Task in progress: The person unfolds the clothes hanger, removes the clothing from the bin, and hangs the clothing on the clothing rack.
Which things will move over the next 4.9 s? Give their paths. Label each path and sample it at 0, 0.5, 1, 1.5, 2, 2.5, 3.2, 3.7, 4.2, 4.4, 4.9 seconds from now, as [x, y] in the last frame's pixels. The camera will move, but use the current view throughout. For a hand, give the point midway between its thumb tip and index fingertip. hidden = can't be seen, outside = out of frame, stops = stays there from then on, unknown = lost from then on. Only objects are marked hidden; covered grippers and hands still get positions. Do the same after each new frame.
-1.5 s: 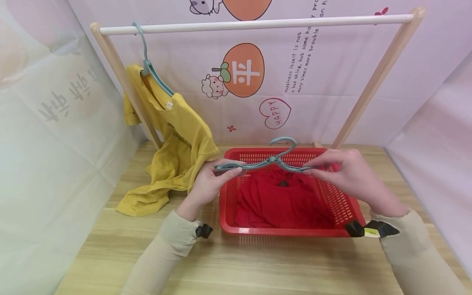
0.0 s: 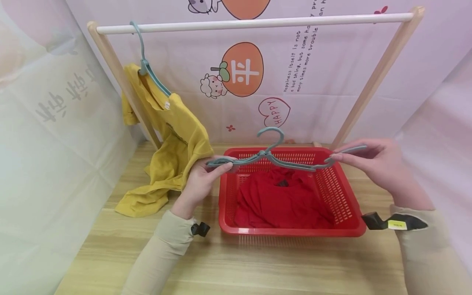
teal folding clothes hanger: [265, 153] [258, 144] [264, 146] [277, 148] [281, 153] [301, 144] [309, 147] [321, 135] [334, 143] [340, 144] [343, 144]
left hand: [238, 163] [232, 157] [238, 158] [250, 160] [252, 163] [232, 147] [238, 149] [233, 154] [245, 157] [249, 158] [257, 156]
right hand: [341, 155] [345, 164] [344, 163] [337, 169] [343, 170] [358, 166] [370, 167] [377, 162] [353, 155] [344, 150] [350, 148]

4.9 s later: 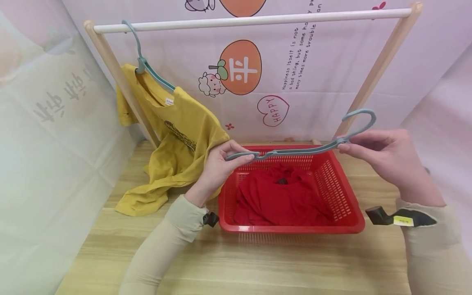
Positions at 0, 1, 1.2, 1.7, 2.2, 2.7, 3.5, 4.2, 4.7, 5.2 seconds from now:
teal folding clothes hanger: [341, 142] [359, 140] [359, 141] [355, 142] [353, 143] [359, 142] [382, 138] [374, 142] [375, 143] [352, 143]
red T-shirt: [281, 198] [281, 198] [281, 198] [281, 198] [282, 198] [282, 196] [278, 187] [275, 191] stops
left hand: [255, 154] [275, 153] [275, 161] [268, 168] [267, 174] [275, 163] [265, 137] [254, 148] [254, 143] [270, 145]
right hand: [348, 146] [367, 146] [367, 146] [363, 146] [361, 147] [366, 146] [389, 143] [381, 148] [381, 148] [358, 147]

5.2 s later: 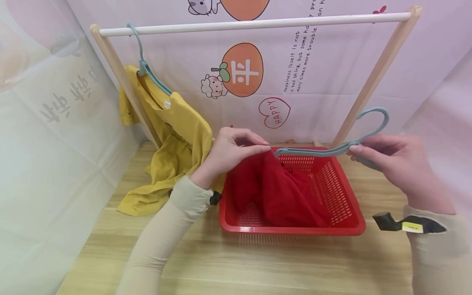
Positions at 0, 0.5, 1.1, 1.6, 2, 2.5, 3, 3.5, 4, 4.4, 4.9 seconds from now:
teal folding clothes hanger: [353, 145] [333, 146] [350, 142] [345, 142] [329, 145] [330, 143] [308, 143] [293, 130] [290, 129] [289, 131] [284, 131]
red T-shirt: [277, 190] [279, 191] [278, 187] [279, 186] [290, 189] [287, 186] [287, 186] [282, 180] stops
left hand: [272, 147] [284, 147] [276, 144] [282, 141] [307, 145] [302, 152] [302, 152] [289, 138] [287, 138] [286, 139] [281, 139]
right hand: [359, 149] [339, 149] [357, 147] [351, 146] [337, 148] [336, 146] [314, 147] [321, 153] [312, 151] [300, 160] [318, 162]

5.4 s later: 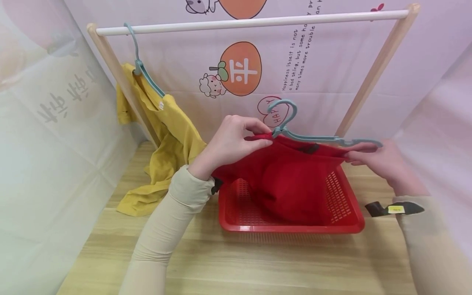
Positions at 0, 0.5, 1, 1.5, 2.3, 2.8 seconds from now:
teal folding clothes hanger: [279, 130] [271, 129] [272, 132] [289, 130] [298, 119] [322, 108]
red T-shirt: [288, 176] [289, 175] [291, 174] [295, 171] [300, 166] [307, 164]
left hand: [276, 139] [268, 139] [269, 140] [283, 138] [290, 127] [271, 122]
right hand: [347, 151] [372, 146] [378, 138] [343, 133] [337, 137] [357, 130]

